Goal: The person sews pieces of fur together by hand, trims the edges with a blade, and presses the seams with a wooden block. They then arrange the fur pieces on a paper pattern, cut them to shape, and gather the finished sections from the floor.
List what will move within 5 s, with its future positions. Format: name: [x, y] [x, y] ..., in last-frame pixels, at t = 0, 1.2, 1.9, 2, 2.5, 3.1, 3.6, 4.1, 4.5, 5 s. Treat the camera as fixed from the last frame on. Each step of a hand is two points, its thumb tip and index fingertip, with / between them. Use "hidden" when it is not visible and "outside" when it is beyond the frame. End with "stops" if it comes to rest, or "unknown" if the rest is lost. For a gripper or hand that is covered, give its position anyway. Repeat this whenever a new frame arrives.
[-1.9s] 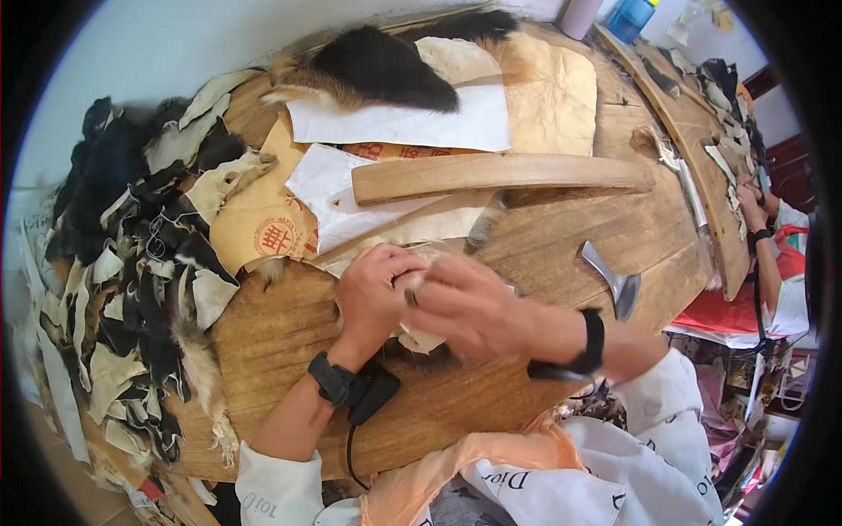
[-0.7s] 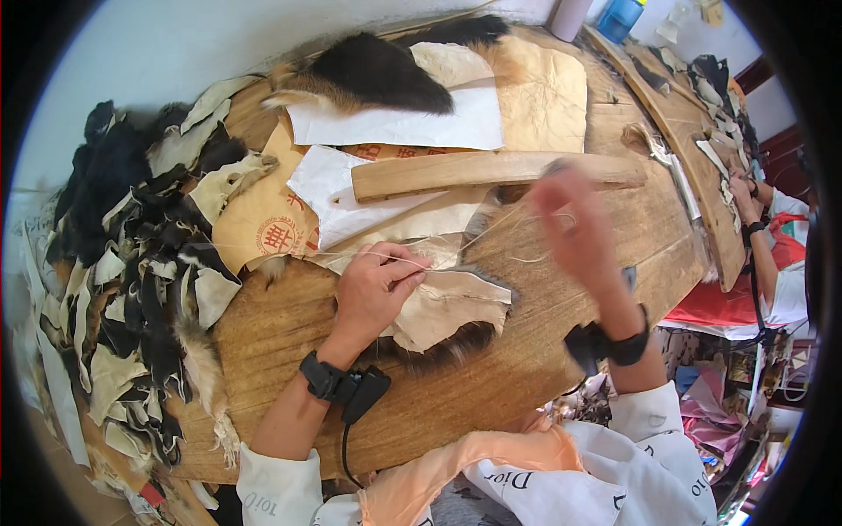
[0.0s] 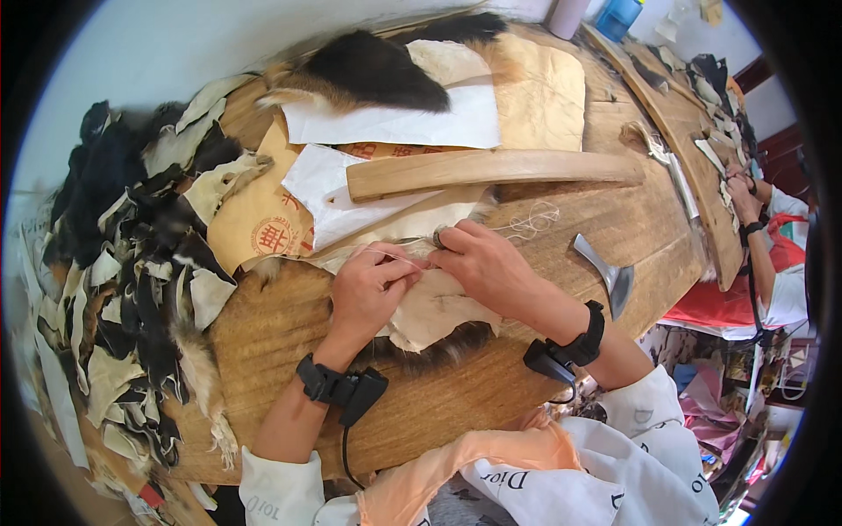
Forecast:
stitched fur panel: [428, 289] [430, 286] [439, 275] [438, 276] [437, 276] [420, 262] [433, 269] [433, 277] [436, 278] [441, 263]
needle with white thread: [529, 224] [532, 224] [517, 301] [517, 308] [531, 332] [452, 333] [461, 333] [533, 311] [489, 345] [550, 333]
left hand: [411, 276]/[419, 261] [412, 273]/[419, 259] [413, 274]/[419, 261] [412, 274]/[419, 261] [411, 274]/[421, 261] [442, 324]/[457, 312] [420, 269]/[418, 261] [413, 271]/[411, 268] [414, 272]/[412, 260] [446, 285]/[446, 278]
right hand: [452, 269]/[445, 264] [466, 287]/[472, 283] [492, 403]/[495, 401] [503, 419]/[506, 419] [545, 463]/[548, 460] [467, 316]/[464, 311] [471, 317]/[470, 313] [523, 400]/[513, 405] [504, 338]/[499, 333] [620, 368]/[611, 361]

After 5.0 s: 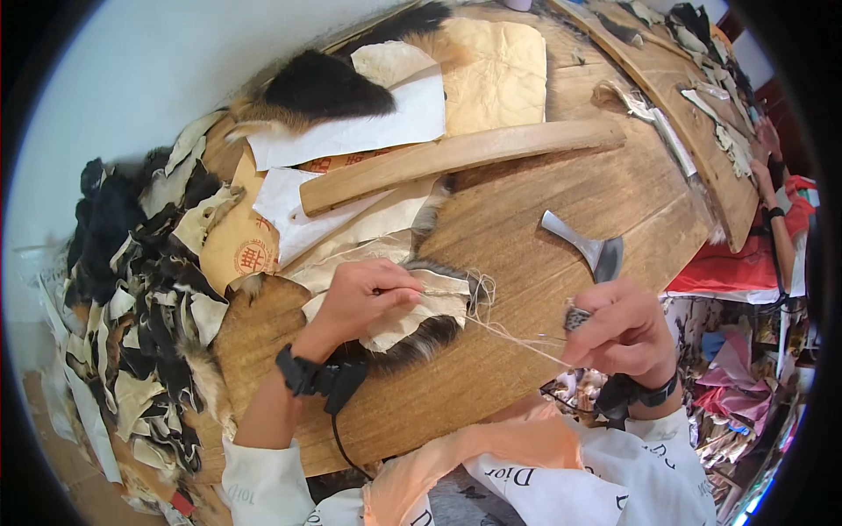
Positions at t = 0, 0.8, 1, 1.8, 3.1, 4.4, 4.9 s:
stitched fur panel: [401, 263] [358, 287] [348, 302] [348, 304] [351, 297] [342, 306] [340, 307]
needle with white thread: [493, 326] [460, 375] [451, 365] [446, 356] [428, 347] [446, 358] [428, 364]
left hand: [409, 283]/[409, 277] [321, 293]/[320, 280] [332, 299]/[327, 282] [333, 296]/[331, 285] [333, 292]/[332, 281] [327, 288]/[333, 280] [333, 282]/[334, 275]
right hand: [584, 360]/[565, 354] [383, 323]/[392, 316] [350, 286]/[348, 278] [364, 289]/[356, 280] [353, 272]/[342, 259] [354, 285]/[340, 265] [349, 290]/[333, 290]

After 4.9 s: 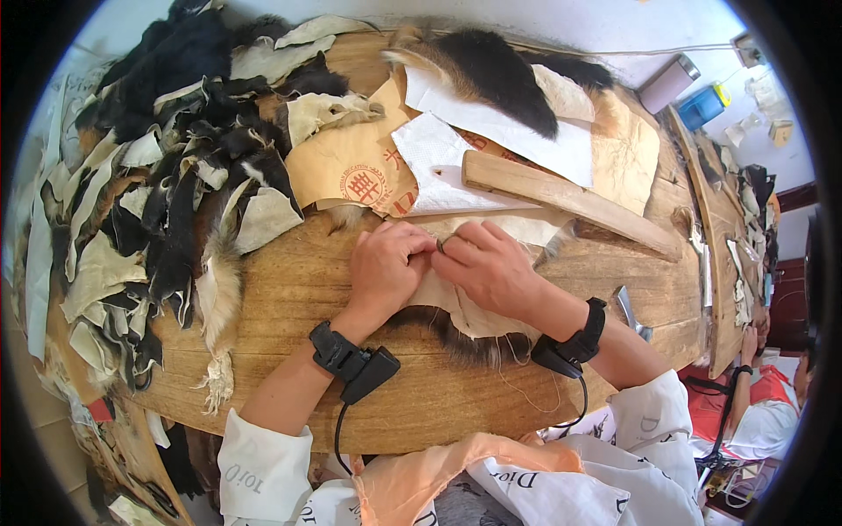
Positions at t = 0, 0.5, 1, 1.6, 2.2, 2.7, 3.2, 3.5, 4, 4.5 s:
stitched fur panel: [432, 283] [480, 273] [450, 278] [449, 273] [456, 270] [465, 276] [456, 272] [444, 262] [458, 265] [469, 270]
needle with white thread: [513, 371] [532, 395] [533, 385] [530, 378] [499, 354] [575, 375] [541, 378] [501, 368] [519, 389] [521, 393]
right hand: [458, 271]/[445, 264] [802, 216]/[802, 203] [478, 262]/[469, 255] [477, 275]/[483, 272] [489, 311]/[489, 308] [619, 435]/[617, 423] [491, 335]/[502, 327] [440, 289]/[452, 277] [483, 319]/[488, 316] [506, 376]/[507, 372]

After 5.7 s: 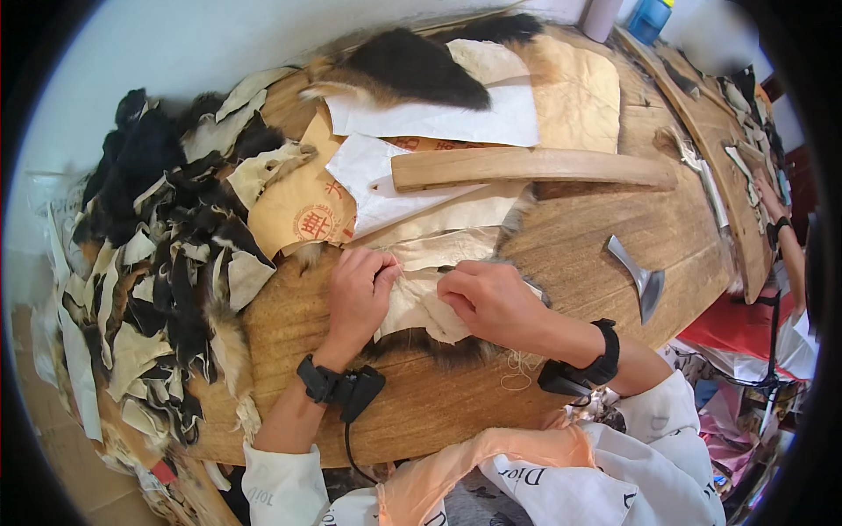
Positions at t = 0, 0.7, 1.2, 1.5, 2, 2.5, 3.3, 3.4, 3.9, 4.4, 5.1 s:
stitched fur panel: [428, 267] [420, 268] [451, 275] [451, 273] [445, 276] [445, 276] [472, 281] [471, 282] [478, 274] [495, 292] [495, 292]
needle with white thread: [517, 368] [513, 363] [512, 335] [517, 344] [716, 304] hidden hidden hidden hidden hidden hidden
long curved wooden block: [539, 164] [539, 164] [539, 164] [539, 164] [539, 164] [539, 164] [539, 164] [539, 164] [539, 164] [531, 164] [553, 145]
brown paper pattern with red print: [372, 178] [372, 178] [372, 178] [372, 178] [372, 178] [372, 178] [372, 178] [372, 178] [372, 178] [362, 176] [405, 205]
left hand: [395, 269]/[391, 266] [397, 272]/[395, 265] [428, 290]/[428, 283] [423, 279]/[422, 281] [389, 273]/[386, 286] [392, 267]/[391, 265] [490, 309]/[469, 235] [489, 311]/[467, 236] [494, 316]/[466, 234] [356, 209]/[332, 196] [400, 321]/[415, 309]
right hand: [450, 300]/[449, 296] [449, 308]/[444, 304] [554, 338]/[543, 333] [578, 361]/[564, 358] [730, 283]/[731, 277] [717, 228]/[717, 228] [491, 275]/[493, 264] [491, 277]/[496, 267] [495, 258]/[509, 257] [551, 182]/[541, 142] [620, 274]/[632, 247]

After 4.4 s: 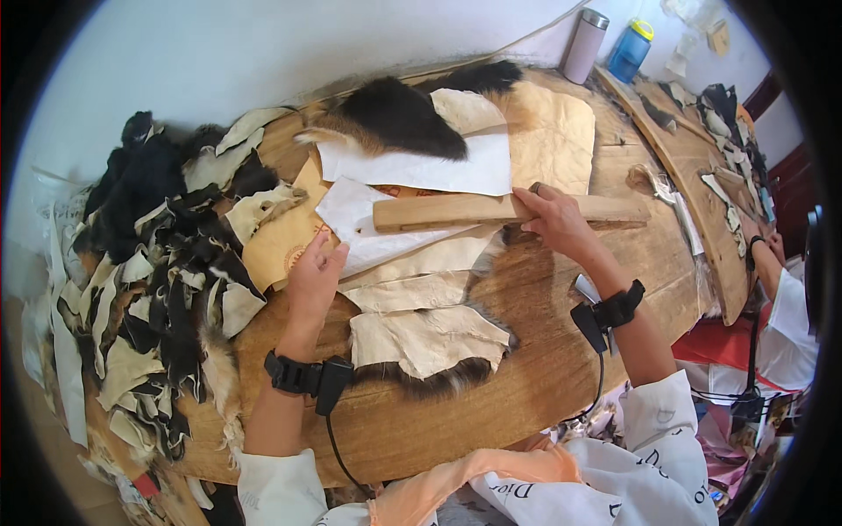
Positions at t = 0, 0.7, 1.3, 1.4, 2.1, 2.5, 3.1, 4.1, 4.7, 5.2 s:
stitched fur panel: [421, 309] [421, 309] [421, 309] [421, 309] [479, 326] [480, 330] [477, 330] [461, 319] stops
metal blade with flared head: [588, 289] [603, 303] [586, 302] [531, 292] [407, 324] [408, 335] [406, 304] [405, 325] [405, 358] [408, 351]
long curved wooden block: [510, 209] [529, 193] stops
brown paper pattern with red print: [355, 217] [393, 246] [386, 245] stops
narrow fur offcut with pale backing: hidden hidden hidden hidden hidden hidden [330, 320] [341, 335] stops
left hand: [348, 247]/[327, 233] [384, 350]/[397, 340] [390, 399]/[394, 361] [391, 406]/[394, 362] [370, 358]/[372, 350] [366, 341]/[370, 337] [309, 334]/[315, 326] [424, 324]/[424, 325] [436, 371]/[431, 353] [438, 382]/[433, 348]
right hand: [528, 226]/[520, 189] [594, 309]/[605, 284] [587, 277]/[573, 281] [535, 266]/[509, 270] [387, 325]/[385, 318] [387, 339]/[387, 333] [383, 297]/[381, 297] [464, 365]/[468, 358] [452, 377]/[456, 368] [461, 361]/[464, 356]

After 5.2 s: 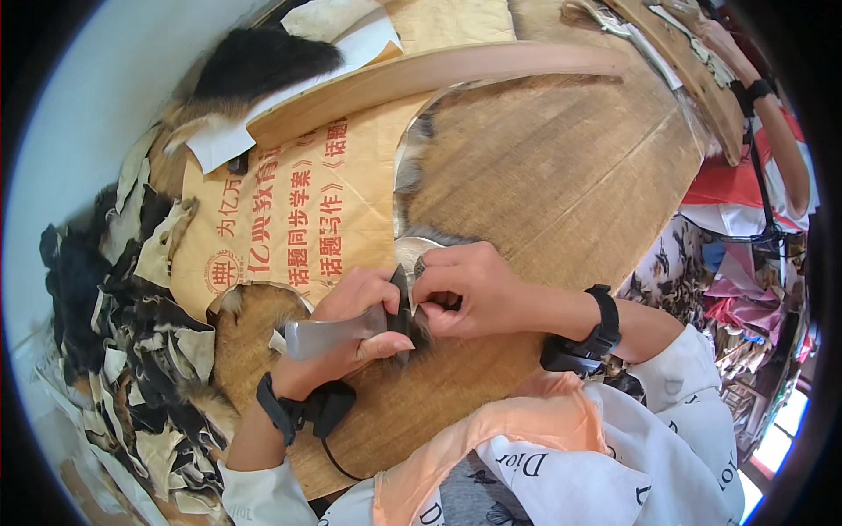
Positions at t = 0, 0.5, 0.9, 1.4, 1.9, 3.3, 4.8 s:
stitched fur panel: [410, 250] [368, 247] stops
metal blade with flared head: [358, 329] [358, 297] [345, 292] [400, 224] [401, 286] [326, 305] [554, 113]
black fur offcut: hidden [439, 273] [496, 181] [498, 160] stops
left hand: [411, 348]/[389, 309] [414, 309]/[389, 275] [392, 290]/[380, 280] [365, 364]/[323, 290] [227, 310]/[212, 302] [378, 374]/[360, 358] [501, 223]/[500, 199]
right hand: [431, 308]/[431, 301] [453, 269]/[445, 267] [459, 196]/[444, 135] [393, 249]/[378, 230] [387, 327]/[378, 335] [346, 328]/[344, 324] [544, 121]/[557, 117]

